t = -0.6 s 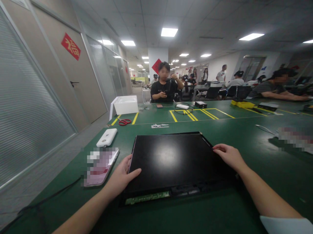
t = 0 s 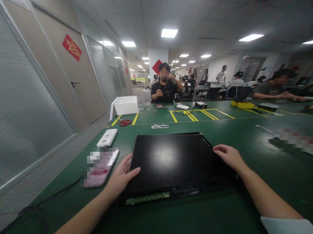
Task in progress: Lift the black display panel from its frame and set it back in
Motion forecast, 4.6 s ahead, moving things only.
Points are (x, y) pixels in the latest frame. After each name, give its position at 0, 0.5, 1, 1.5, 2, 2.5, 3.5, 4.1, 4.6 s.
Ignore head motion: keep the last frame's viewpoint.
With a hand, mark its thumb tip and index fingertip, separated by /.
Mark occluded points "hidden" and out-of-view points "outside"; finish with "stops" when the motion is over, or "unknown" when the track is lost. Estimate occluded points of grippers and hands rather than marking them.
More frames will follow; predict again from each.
left hand: (141, 167)/(137, 154) (135, 166)/(135, 156) (136, 170)/(136, 161) (137, 169)/(136, 161) (137, 169)/(136, 161) (137, 170)/(136, 163) (137, 172)/(137, 160) (133, 168)/(134, 157) (131, 162)/(133, 152)

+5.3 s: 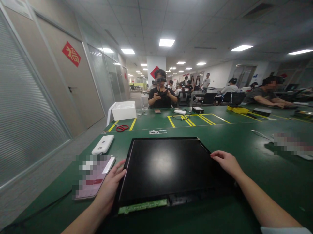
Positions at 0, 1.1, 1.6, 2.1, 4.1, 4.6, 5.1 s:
black display panel: (172, 165) (172, 164) (172, 163) (172, 163) (209, 138) (218, 139) (227, 141)
left hand: (128, 169)/(125, 160) (130, 167)/(135, 157) (128, 170)/(131, 157) (127, 173)/(133, 159) (130, 169)/(134, 162) (132, 170)/(136, 164) (134, 172)/(137, 165)
right hand: (214, 156)/(211, 157) (213, 156)/(211, 157) (213, 156)/(211, 157) (213, 155)/(211, 156) (235, 150)/(237, 149) unknown

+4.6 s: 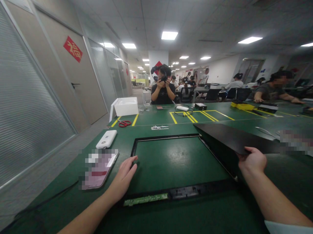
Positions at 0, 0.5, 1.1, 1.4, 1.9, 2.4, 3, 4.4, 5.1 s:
black display panel: (221, 135) (230, 137) (228, 136) (223, 136) (210, 134) (197, 141) (177, 151) (174, 157) (175, 159)
left hand: (135, 164)/(138, 158) (136, 166)/(140, 159) (138, 168)/(140, 160) (138, 168)/(140, 160) (139, 168)/(140, 160) (129, 159)/(131, 153) (128, 160)/(132, 151) (134, 166)/(134, 156) (134, 166)/(135, 158)

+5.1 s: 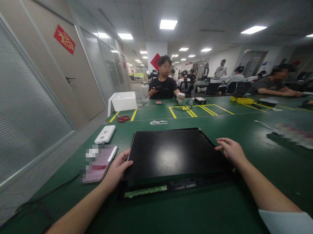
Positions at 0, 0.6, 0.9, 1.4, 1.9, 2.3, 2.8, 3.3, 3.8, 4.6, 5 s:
left hand: (133, 160)/(134, 152) (134, 161)/(134, 156) (134, 161)/(133, 156) (134, 160)/(134, 159) (136, 162)/(133, 161) stops

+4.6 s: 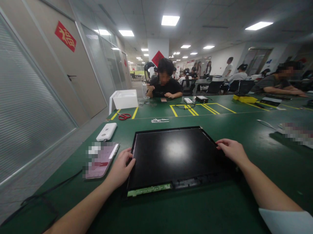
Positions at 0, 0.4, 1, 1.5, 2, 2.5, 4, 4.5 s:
left hand: (135, 159)/(134, 160) (135, 159)/(134, 160) (135, 159)/(134, 160) (135, 160)/(137, 159) (135, 161)/(138, 158) (132, 160)/(134, 150) (129, 154)/(126, 145) (130, 151)/(130, 145)

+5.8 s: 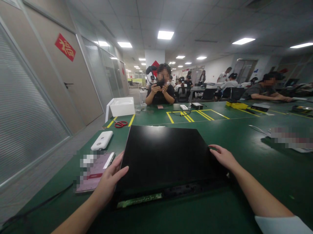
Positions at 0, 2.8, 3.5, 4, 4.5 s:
black display panel: (170, 152) (224, 136) (219, 134) (192, 138) (176, 153)
left hand: (129, 165)/(128, 151) (136, 170)/(139, 160) (136, 169)/(138, 160) (128, 160)/(129, 154) (128, 164)/(131, 152)
right hand: (211, 149)/(208, 147) (233, 149)/(237, 147) (230, 145)/(235, 143) (230, 147)/(228, 140) (218, 150)/(212, 144)

